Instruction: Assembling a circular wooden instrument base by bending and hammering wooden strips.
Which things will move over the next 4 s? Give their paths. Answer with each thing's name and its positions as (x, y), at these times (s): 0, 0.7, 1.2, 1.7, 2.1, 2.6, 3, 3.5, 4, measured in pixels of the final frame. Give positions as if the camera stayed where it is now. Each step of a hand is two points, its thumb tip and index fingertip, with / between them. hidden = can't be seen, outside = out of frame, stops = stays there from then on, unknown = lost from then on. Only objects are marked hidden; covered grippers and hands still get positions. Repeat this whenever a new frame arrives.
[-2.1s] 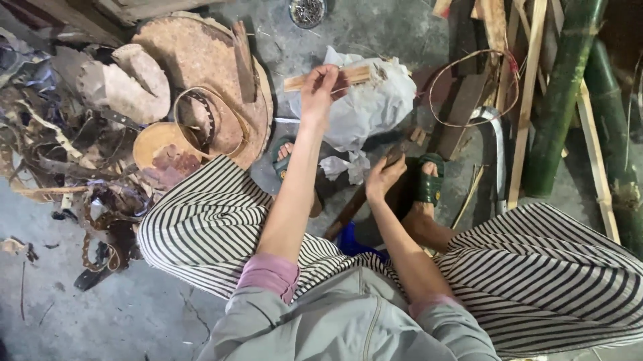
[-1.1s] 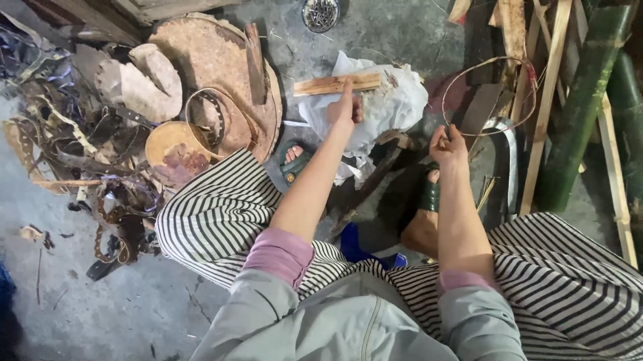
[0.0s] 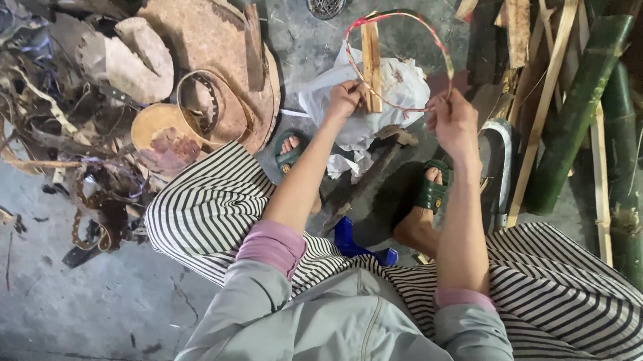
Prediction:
pale wooden stick: (372, 63) (366, 62) (366, 62) (366, 62) (366, 62) (376, 57) (424, 54) (454, 28) (411, 40)
bamboo hoop with red binding: (399, 61) (366, 75) (386, 51) (376, 63) (366, 60) (312, 38) (341, 41) (379, 65) (377, 72)
left hand: (363, 85)/(364, 87) (356, 89)/(354, 89) (361, 89)/(347, 81) (343, 78)/(345, 85) (331, 87)/(332, 93) (306, 65)/(315, 70) (308, 60)/(320, 66) (344, 69)/(352, 72) (340, 72)/(348, 75)
right hand: (442, 99)/(431, 105) (420, 84)/(422, 89) (427, 84)/(423, 90) (421, 87)/(419, 95) (420, 48)/(403, 49) (365, 59)/(382, 46) (414, 67)/(418, 63) (438, 44)/(443, 36) (399, 68)/(399, 56)

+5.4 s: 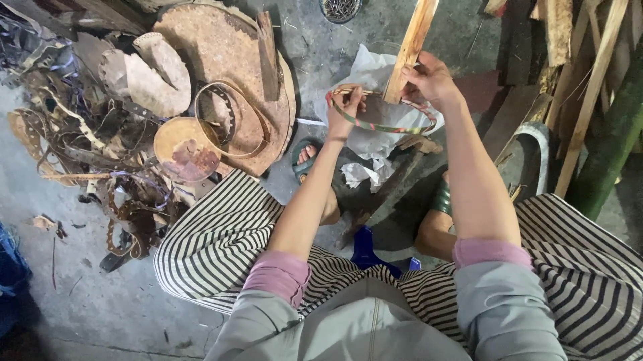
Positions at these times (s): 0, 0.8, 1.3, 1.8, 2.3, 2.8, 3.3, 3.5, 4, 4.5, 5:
bamboo hoop with red binding: (382, 110) (374, 111) (387, 93) (384, 88) (385, 89) (385, 89) (376, 98) stops
left hand: (359, 90)/(361, 89) (361, 90)/(360, 96) (364, 83)/(366, 82) (363, 82)/(364, 81) (363, 83)/(365, 82) (365, 83)/(365, 87) (366, 86)/(363, 92) (368, 96)/(362, 95) (365, 98)/(366, 92) (363, 98)/(369, 93) (372, 100)/(374, 91)
right hand: (403, 72)/(405, 56) (404, 73)/(403, 64) (401, 71)/(402, 62) (402, 71)/(405, 57) (426, 65)/(430, 54) (390, 121)/(391, 105) (388, 128)/(383, 103) (386, 123)/(383, 99) (387, 117)/(382, 98) (391, 120)/(385, 97) (392, 119)/(387, 106)

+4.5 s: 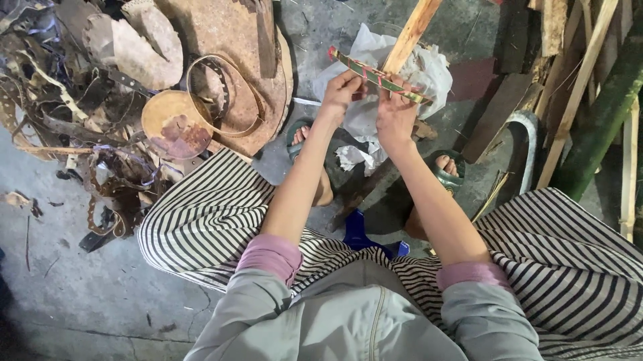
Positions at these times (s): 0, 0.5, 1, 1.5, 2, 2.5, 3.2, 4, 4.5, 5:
pale wooden stick: (411, 36) (407, 37) (407, 40) (406, 42) (405, 42) (401, 40) (403, 40) (400, 41) stops
bamboo hoop with red binding: (380, 76) (377, 78) (380, 79) (377, 79) (374, 81) (381, 61) (371, 71) (363, 69) stops
claw hammer with wooden handle: (376, 178) (376, 178) (376, 178) (376, 178) (376, 178) (376, 178) (376, 178) (378, 173) (387, 176) (395, 167)
left hand: (359, 79)/(364, 74) (368, 80)/(371, 70) (371, 86)/(376, 72) (375, 90)/(380, 75) (380, 88)/(385, 75) (375, 73)/(379, 67) (379, 83)/(385, 71) (378, 77)/(382, 69) (378, 76)/(381, 69) (372, 77)/(378, 71)
right hand: (386, 102)/(383, 77) (387, 101)/(383, 87) (380, 92)/(385, 79) (383, 99)/(382, 79) (391, 96)/(391, 67) (397, 91)/(391, 78) (391, 90)/(388, 60) (375, 171)/(374, 159) (386, 177)/(382, 168) (405, 155)/(430, 153)

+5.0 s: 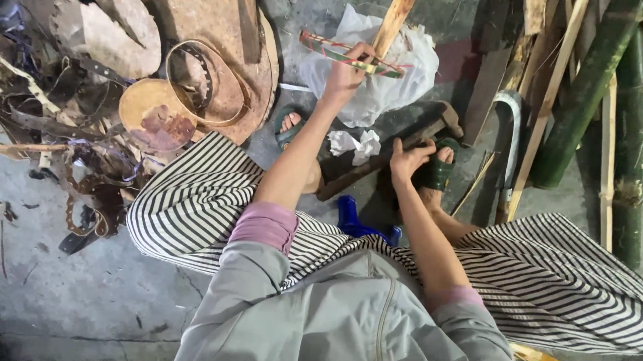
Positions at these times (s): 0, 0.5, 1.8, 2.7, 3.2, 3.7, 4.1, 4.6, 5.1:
pale wooden stick: (393, 26) (393, 18) (394, 9) (400, 6) (400, 10) (398, 9) (397, 10) stops
bamboo hoop with red binding: (353, 54) (353, 51) (350, 56) (347, 63) (349, 70) (350, 61) (355, 54) stops
claw hammer with wooden handle: (390, 155) (425, 160) (375, 141) (376, 146) (376, 142) (373, 142) (378, 144) (374, 144) (377, 140)
left hand: (367, 64)/(373, 57) (364, 67)/(372, 54) (362, 67)/(371, 56) (352, 59)/(369, 55) (367, 76)/(366, 58) (354, 61)/(367, 53) (375, 68)/(370, 59) (371, 59)/(373, 50) (363, 66)/(367, 52)
right hand: (399, 144)/(425, 140) (444, 133)/(459, 131) (364, 129)/(374, 115) (356, 125)/(368, 114) (356, 126)/(367, 117) (356, 124)/(365, 117) (363, 127)/(371, 121) (359, 131)/(369, 126) (364, 118)/(373, 109)

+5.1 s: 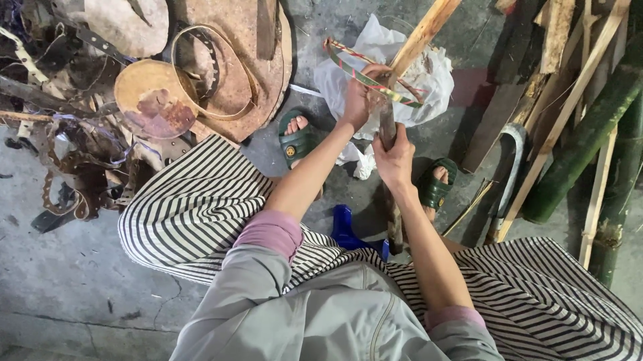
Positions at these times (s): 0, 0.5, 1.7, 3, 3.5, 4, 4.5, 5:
pale wooden stick: (423, 36) (427, 32) (417, 35) (402, 44) (403, 49) (401, 50) (403, 49) (405, 45)
bamboo hoop with red binding: (374, 72) (376, 74) (385, 52) (380, 39) (375, 36) (374, 52) (377, 57) (383, 61)
claw hammer with wooden handle: (390, 163) (388, 158) (405, 174) (409, 176) (407, 178) (406, 177) (406, 174) (415, 169)
left hand: (385, 87)/(389, 72) (389, 91)/(392, 71) (394, 70)/(400, 65) (388, 73)/(393, 64) (389, 70)/(394, 64) (386, 76)/(391, 67) (389, 75)/(394, 67) (393, 75)/(398, 69)
right hand: (377, 138)/(388, 130) (376, 140)/(386, 134) (395, 156)/(403, 152) (399, 155)/(404, 151) (397, 156)/(402, 150) (397, 156)/(403, 148) (396, 154)/(401, 147) (405, 150)/(411, 147)

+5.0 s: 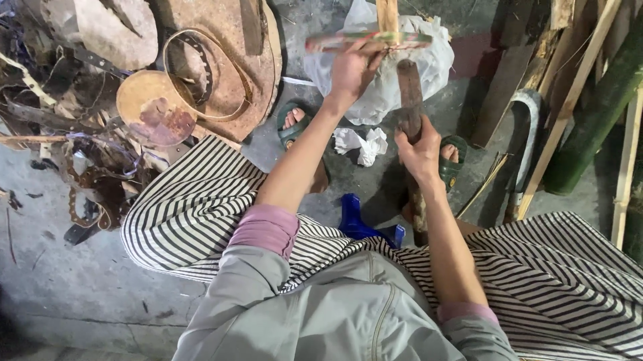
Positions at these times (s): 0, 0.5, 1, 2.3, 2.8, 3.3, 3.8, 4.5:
pale wooden stick: (388, 22) (383, 18) (400, 14) (410, 13) (407, 18) (412, 17) (413, 19) (416, 24)
bamboo hoop with red binding: (368, 42) (364, 20) (366, 25) (378, 37) (371, 11) (379, 43) (374, 32) (379, 36)
claw hammer with wooden handle: (413, 150) (415, 156) (432, 152) (414, 155) (408, 154) stops
left hand: (380, 55)/(384, 48) (379, 50)/(386, 33) (382, 58)/(390, 40) (389, 55)/(393, 47) (392, 54)/(394, 46) (392, 62)/(400, 52) (389, 60)/(401, 48) (393, 63)/(405, 54)
right hand: (400, 132)/(405, 128) (402, 129)/(403, 126) (441, 112)/(439, 112) (405, 121)/(406, 122) (399, 122)/(400, 122) stops

